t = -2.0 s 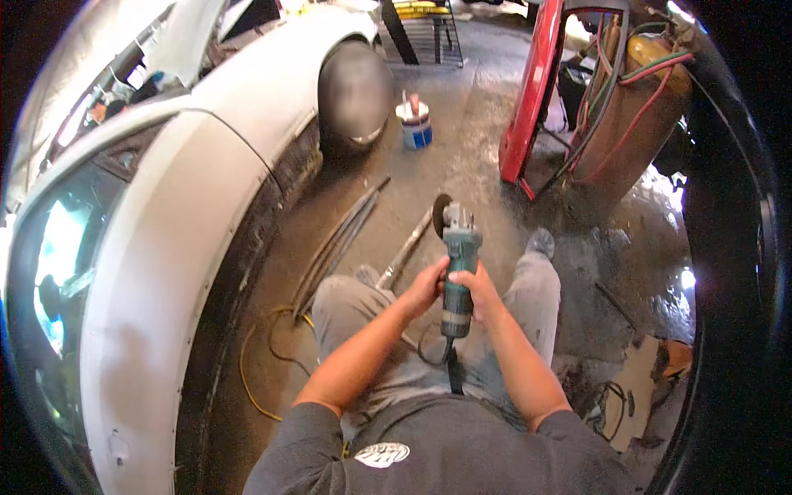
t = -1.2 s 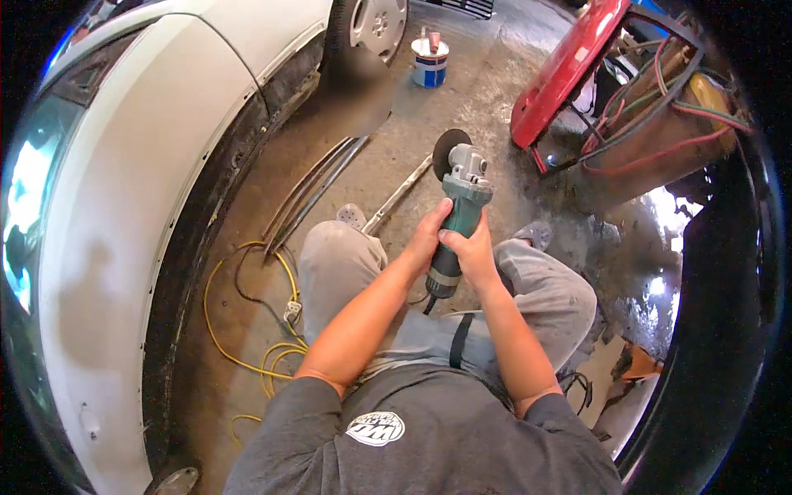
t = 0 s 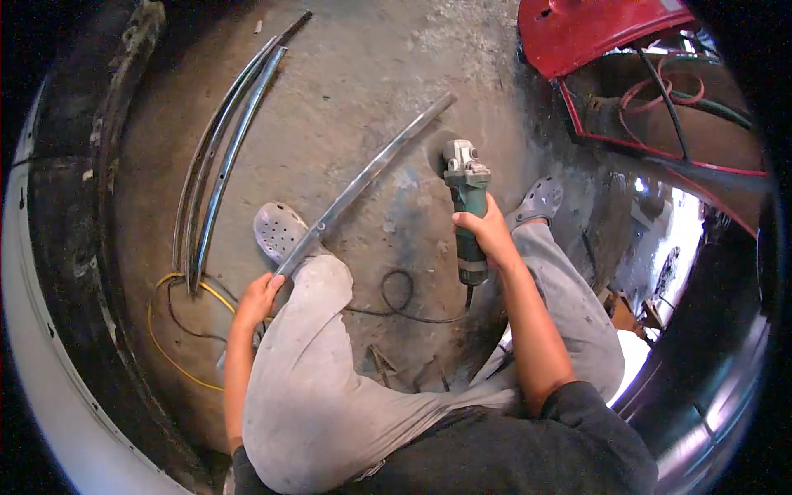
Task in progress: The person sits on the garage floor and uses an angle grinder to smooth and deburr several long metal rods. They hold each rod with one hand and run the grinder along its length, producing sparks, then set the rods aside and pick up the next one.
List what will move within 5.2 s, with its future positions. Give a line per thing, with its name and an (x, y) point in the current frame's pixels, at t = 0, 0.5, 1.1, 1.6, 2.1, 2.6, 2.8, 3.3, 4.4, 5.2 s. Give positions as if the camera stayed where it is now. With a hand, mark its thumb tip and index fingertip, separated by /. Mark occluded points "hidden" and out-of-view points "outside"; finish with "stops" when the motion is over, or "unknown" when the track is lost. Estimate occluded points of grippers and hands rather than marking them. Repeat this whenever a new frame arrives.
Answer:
green angle grinder: (469, 204) (442, 182) (442, 177) (491, 149) (492, 139) (428, 170) (463, 149) (428, 178) (398, 223) (437, 189)
long curved metal rod: (332, 214) (326, 214) (326, 213) (327, 206) (318, 199) (316, 201) (318, 200) (314, 205) (322, 213) (325, 203)
left hand: (281, 276)/(276, 290) (280, 267)/(267, 281) (279, 267)/(264, 279) (273, 260)/(258, 277) (265, 246)/(247, 260) (266, 246)/(248, 260) (268, 245)/(250, 260) (267, 248)/(249, 264) (276, 261)/(262, 278) (276, 262)/(263, 274)
right hand: (456, 216)/(465, 198) (430, 190)/(438, 180) (433, 186)/(439, 173) (477, 158)/(493, 147) (483, 151)/(500, 132) (430, 189)/(439, 165) (460, 167)/(473, 144) (426, 198)/(440, 175) (393, 243)/(402, 217) (430, 204)/(435, 184)

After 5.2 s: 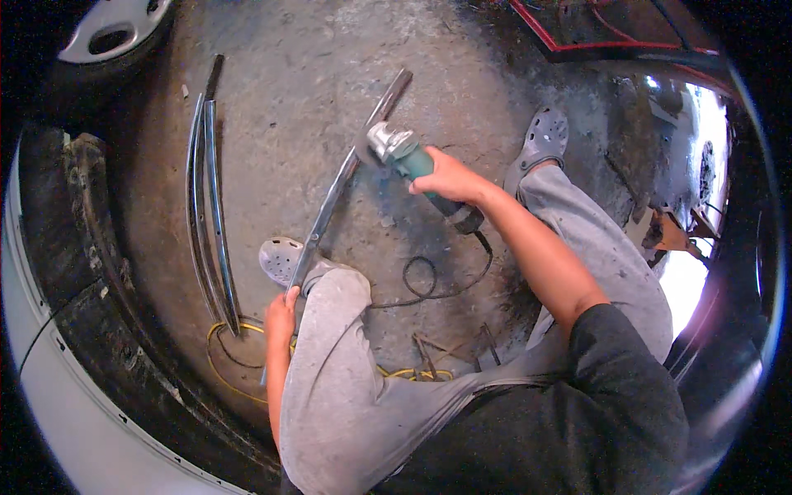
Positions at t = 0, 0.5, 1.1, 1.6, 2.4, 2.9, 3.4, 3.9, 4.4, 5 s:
green angle grinder: (418, 167) (417, 147) (400, 178) (418, 144) (397, 180) (408, 163) (399, 182) (407, 165) (441, 146) (415, 172)
left hand: (295, 288)/(290, 300) (300, 291)/(296, 300) (301, 289)/(296, 303) (300, 291)/(294, 299) (298, 286)/(290, 294) (298, 285)/(289, 290) (297, 283)/(290, 289) (297, 284)/(285, 284) stops
right hand: (414, 187)/(416, 160) (410, 167)/(416, 141) (395, 201)/(398, 168) (408, 162)/(414, 141) (393, 201)/(397, 172) (401, 184)/(403, 158) (394, 203)/(398, 174) (398, 185)/(402, 161) (431, 165)/(436, 145) (408, 192)/(413, 170)

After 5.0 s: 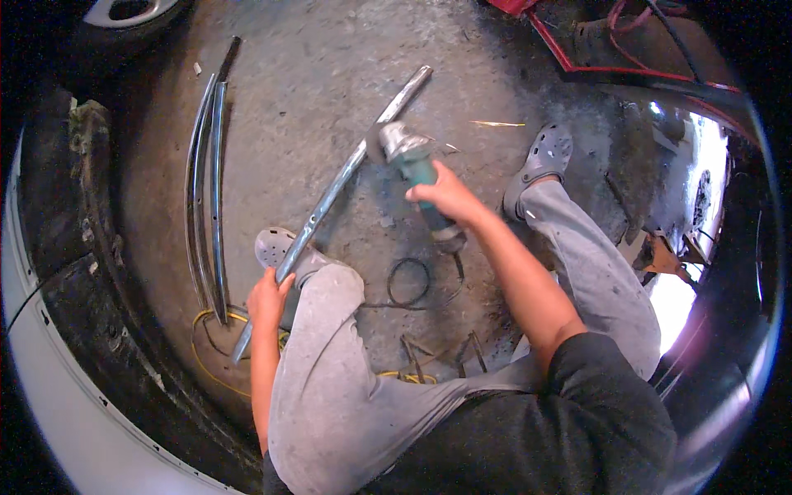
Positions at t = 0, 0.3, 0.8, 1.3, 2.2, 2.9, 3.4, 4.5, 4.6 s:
green angle grinder: (418, 174) (457, 120) (431, 152) (403, 206) (453, 147) (441, 126) (413, 193) (434, 125) (436, 119)
long curved metal rod: (323, 205) (325, 207) (330, 211) (334, 217) (336, 215) (338, 213) (340, 212) (338, 200) (337, 199)
left hand: (293, 276)/(274, 279) (294, 278)/(275, 281) (298, 281)/(280, 284) (302, 286)/(288, 288) stops
right hand: (410, 193)/(417, 172) (443, 132)/(450, 121) (419, 168)/(426, 147) (397, 228)/(398, 193) (440, 163)/(447, 144) (433, 142)/(440, 121) (404, 213)/(408, 182) (421, 134)/(428, 124) (423, 128)/(429, 119)

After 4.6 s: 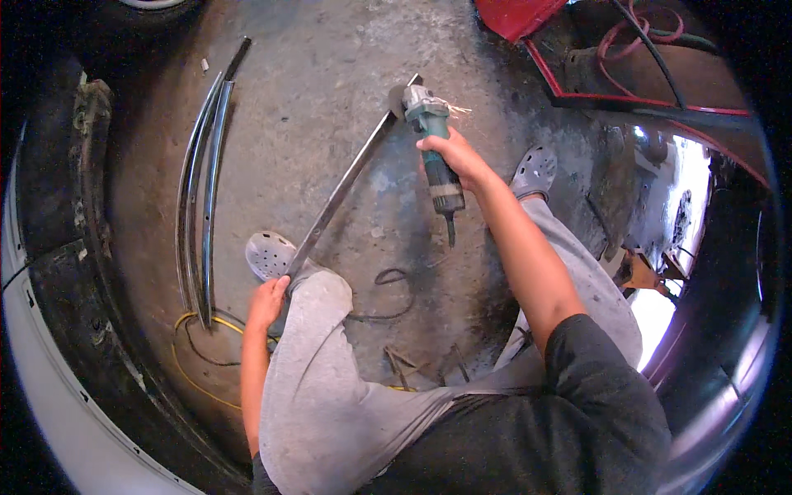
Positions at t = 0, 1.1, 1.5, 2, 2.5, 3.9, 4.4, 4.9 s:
green angle grinder: (433, 136) (405, 177) (446, 126) (382, 238) (441, 135) (415, 175) (458, 121) (386, 218)
long curved metal rod: (329, 208) (324, 208) (325, 211) (321, 216) (321, 215) (317, 223) stops
right hand: (421, 144)/(426, 136) (395, 188)/(400, 163) (428, 132)/(432, 125) (377, 258)/(381, 223) (431, 149)/(436, 135) (416, 197)/(421, 160) (454, 137)/(462, 114) (396, 235)/(394, 195)

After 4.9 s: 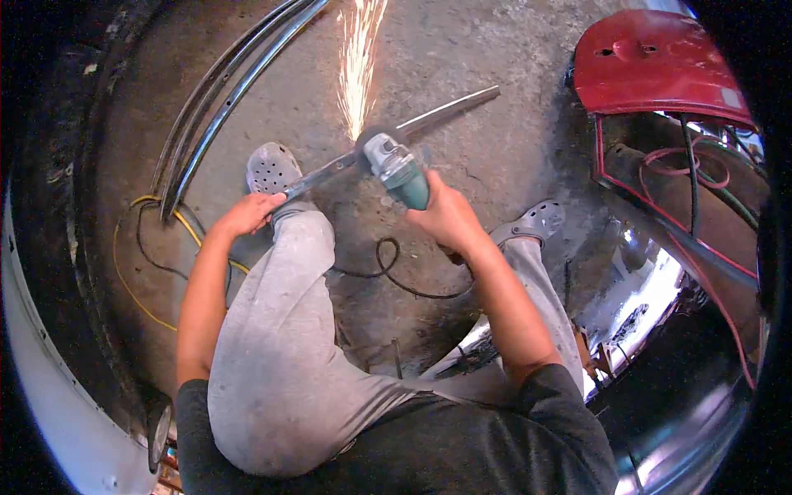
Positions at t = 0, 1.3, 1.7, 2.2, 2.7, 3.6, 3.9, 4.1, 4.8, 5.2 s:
green angle grinder: (412, 192) (404, 190) (483, 157) (522, 137) (425, 185) (529, 135) (447, 182) (400, 205) (469, 172) (396, 206)
left hand: (283, 194)/(266, 220) (287, 198)/(271, 213) (287, 198)/(270, 210) (287, 200)/(269, 206) stops
right hand: (414, 212)/(428, 176) (408, 213)/(418, 171) (474, 176)/(490, 151) (513, 150)/(526, 133) (423, 208)/(435, 172) (518, 147)/(532, 132) (445, 203)/(460, 172) (401, 229)/(414, 192) (460, 191)/(479, 169) (395, 229)/(413, 191)

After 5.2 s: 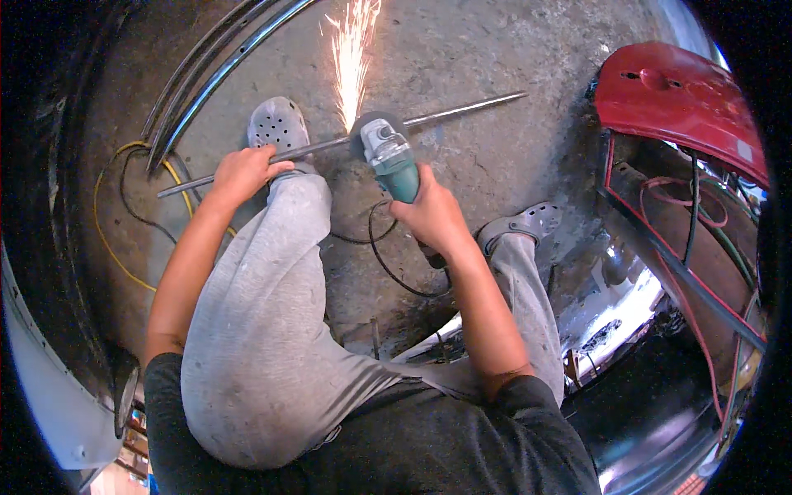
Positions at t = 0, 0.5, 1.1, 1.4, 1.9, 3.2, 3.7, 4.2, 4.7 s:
green angle grinder: (402, 182) (506, 156) (404, 178) (493, 157) (406, 179) (431, 182) (519, 144) (502, 145) (487, 147)
long curved metal rod: (335, 142) (335, 141) (332, 140) (332, 139) (335, 142) (344, 136) (350, 135) stops
left hand: (290, 165)/(266, 162) (291, 165)/(266, 162) (290, 165)/(264, 160) (290, 165)/(264, 159) (290, 166)/(265, 160) (279, 167)/(255, 163) (280, 168)/(257, 162) (275, 169)/(252, 168) (272, 170)/(250, 184)
right hand: (399, 205)/(421, 169) (491, 169)/(512, 155) (399, 201)/(421, 173) (480, 171)/(500, 157) (399, 199)/(422, 174) (419, 193)/(431, 173) (506, 146)/(509, 140) (492, 146)/(495, 138) (480, 151)/(486, 134)

